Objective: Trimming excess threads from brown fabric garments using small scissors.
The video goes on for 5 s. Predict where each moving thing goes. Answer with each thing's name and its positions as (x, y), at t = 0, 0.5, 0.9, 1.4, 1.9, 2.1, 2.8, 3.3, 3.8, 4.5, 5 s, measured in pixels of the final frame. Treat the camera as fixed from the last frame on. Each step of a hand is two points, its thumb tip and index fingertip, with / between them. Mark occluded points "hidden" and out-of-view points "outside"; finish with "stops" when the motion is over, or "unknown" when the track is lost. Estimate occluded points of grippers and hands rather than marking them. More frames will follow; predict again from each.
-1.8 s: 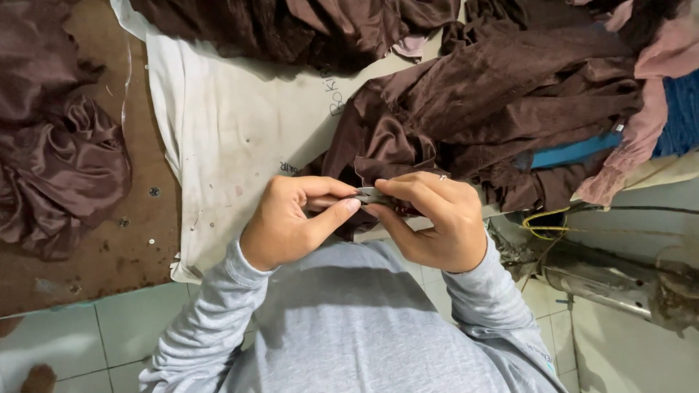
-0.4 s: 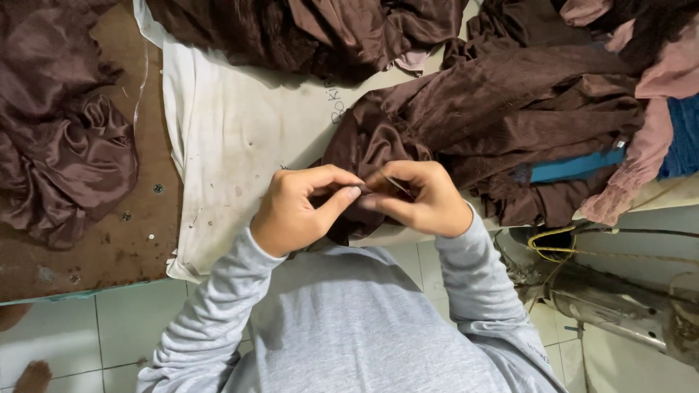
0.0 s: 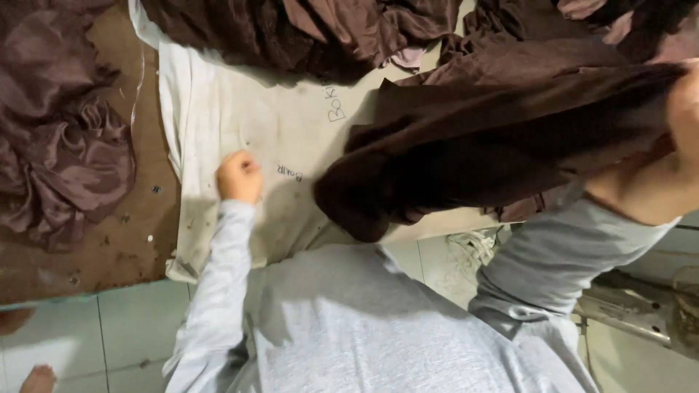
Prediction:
small metal thread snips: (466, 163) (547, 140) (604, 124) (570, 134) (550, 141) (500, 170) (503, 178) (462, 155) (425, 201) (428, 168) (409, 201)
brown satin garment: (502, 136) (499, 142) (460, 134) (457, 135) (473, 140) (483, 125) (488, 118) (497, 118) (478, 106) (485, 118) (480, 110)
left hand: (252, 171)/(255, 172) (344, 173)/(344, 161) (281, 200)/(287, 206) (268, 187)/(263, 208) (253, 167)/(259, 163) (353, 180)/(349, 131) (407, 196)/(398, 181) (362, 179)/(322, 189) (349, 178)/(321, 208) (373, 197)/(389, 198) (374, 189)/(400, 192)
right hand: (648, 93)/(653, 68) (657, 110)/(656, 130) (570, 113)/(576, 125) (541, 124)/(544, 136) (515, 140)/(517, 141) (455, 169)/(460, 160) (462, 187)/(462, 184) (458, 158)/(450, 131) (380, 214)/(393, 165) (427, 182)/(410, 160) (405, 204)/(416, 188)

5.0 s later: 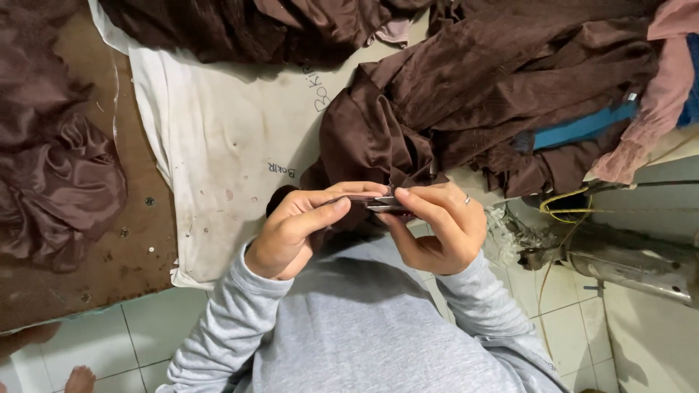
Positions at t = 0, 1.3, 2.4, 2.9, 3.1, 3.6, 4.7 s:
small metal thread snips: (389, 204) (459, 187) (389, 197) (383, 196) (380, 192) (438, 186) (384, 196)
left hand: (348, 197)/(378, 195) (348, 204)/(353, 192) (336, 194)/(340, 157) (337, 199)/(341, 159) (337, 198)/(342, 159) (330, 194)/(333, 182) (330, 195)/(303, 216)
right hand: (386, 206)/(395, 190) (407, 188)/(407, 182) (389, 200)/(382, 180) (379, 198)/(376, 178) (382, 194)/(375, 181) (399, 175)/(399, 171) (379, 199)/(377, 184)

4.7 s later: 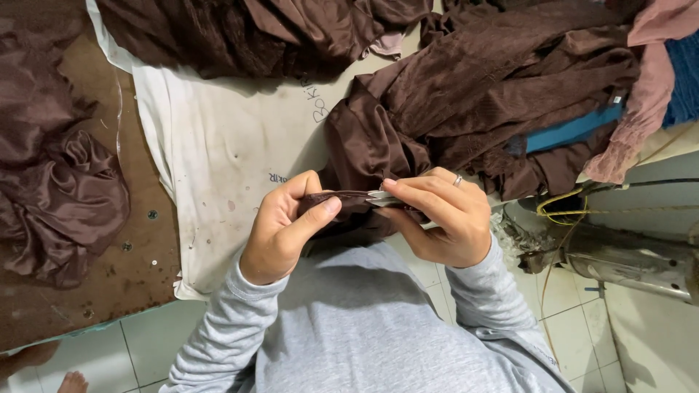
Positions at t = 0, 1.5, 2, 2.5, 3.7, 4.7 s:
small metal thread snips: (387, 199) (374, 202) (372, 200) (402, 190) (375, 195) (384, 203)
left hand: (335, 200)/(309, 221) (352, 203)/(371, 190) (351, 207)/(371, 188) (346, 202)/(365, 193) (314, 213)/(301, 218) (330, 224)/(317, 223)

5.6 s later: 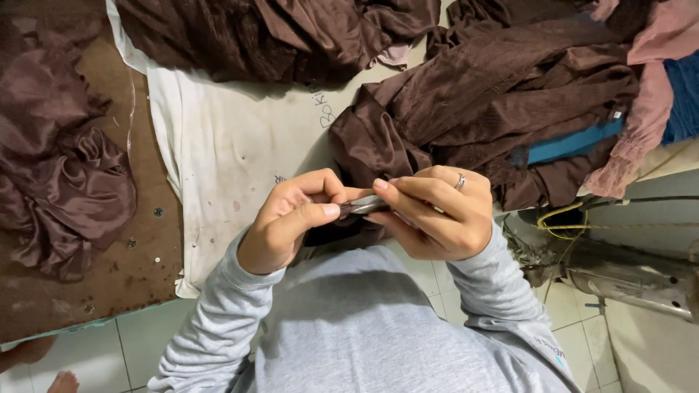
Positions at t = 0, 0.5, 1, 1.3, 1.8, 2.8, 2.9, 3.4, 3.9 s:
small metal thread snips: (369, 204) (372, 203) (367, 202) (407, 190) (508, 138) (545, 137) (689, 110) (580, 113) (569, 109)
brown satin garment: (464, 115) (463, 115) (465, 115) (466, 116) (458, 124) (457, 131) (466, 136) (418, 147) (415, 141)
left hand: (342, 208)/(344, 214) (335, 205)/(339, 211) (333, 204)/(336, 210) (350, 195)/(354, 197) (292, 194)/(300, 194) (295, 166)/(310, 145) (259, 174)/(266, 162) (191, 191)/(199, 199) (194, 146)/(200, 172)
right hand: (382, 205)/(372, 187) (383, 201)/(375, 185) (386, 197)/(377, 189) (370, 194)/(373, 168) (459, 144)/(473, 143) (478, 118)/(488, 116) (599, 98)/(617, 94) (538, 108)/(545, 123) (531, 109)/(539, 121)

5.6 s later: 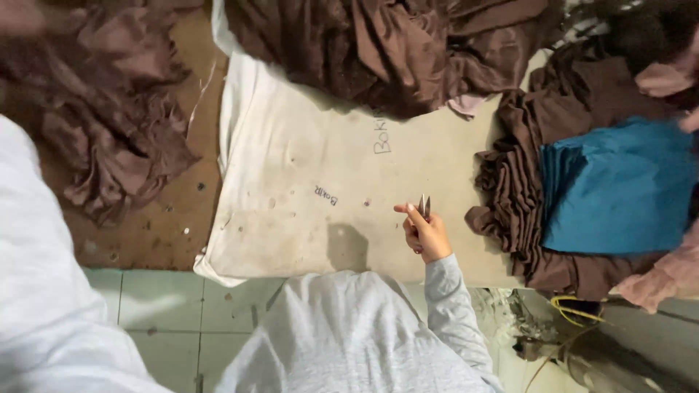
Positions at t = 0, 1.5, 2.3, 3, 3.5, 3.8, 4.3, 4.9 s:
small metal thread snips: (424, 212) (381, 159) (411, 214) (466, 227) (518, 240) (504, 233) (439, 262) (434, 262)
brown satin garment with beaded neckline: (388, 49) (391, 11) (334, 170) (377, 172) (414, 180) (413, 182) (410, 193) (423, 194)
left hand: (54, 119)/(25, 81) (348, 91)/(346, 89) (241, 214)/(239, 194) (353, 216)/(352, 216) (383, 239)/(386, 248) (384, 249)/(389, 259) (399, 256)/(405, 266) (407, 243)/(415, 258)
right hand: (409, 204)/(398, 209) (364, 149)/(362, 147) (404, 200)/(396, 193) (423, 249)/(427, 238) (482, 237)/(485, 236) (470, 235)/(470, 224) (403, 255)/(407, 249) (417, 256)/(422, 244)

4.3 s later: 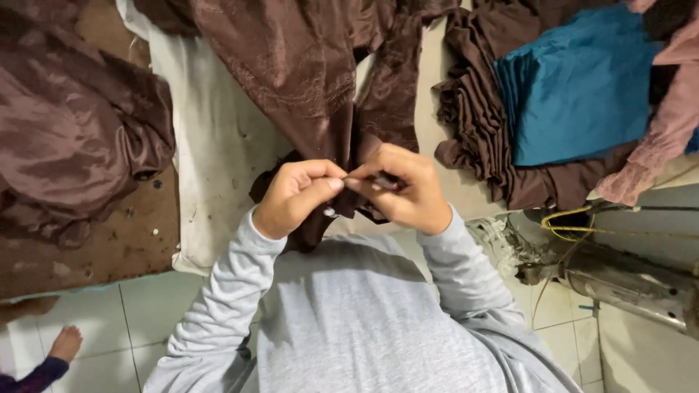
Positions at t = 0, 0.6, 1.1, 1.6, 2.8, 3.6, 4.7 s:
small metal thread snips: (387, 180) (386, 185) (397, 180) (409, 175) (402, 186) (403, 187) (440, 157)
brown satin garment with beaded neckline: (317, 98) (335, 102) (338, 89) (371, 86) (339, 91) (343, 96) (332, 96)
left hand: (344, 184)/(353, 193) (359, 175)/(370, 189) (361, 157)/(373, 154) (385, 170)/(398, 169) (358, 173)/(370, 176) (370, 175)/(377, 177) (349, 173)/(363, 175)
right hand: (349, 183)/(351, 175) (369, 184)/(370, 169) (439, 140)/(426, 110) (404, 175)/(412, 154) (401, 170)/(391, 167) (388, 191)/(393, 169) (426, 142)/(419, 128)

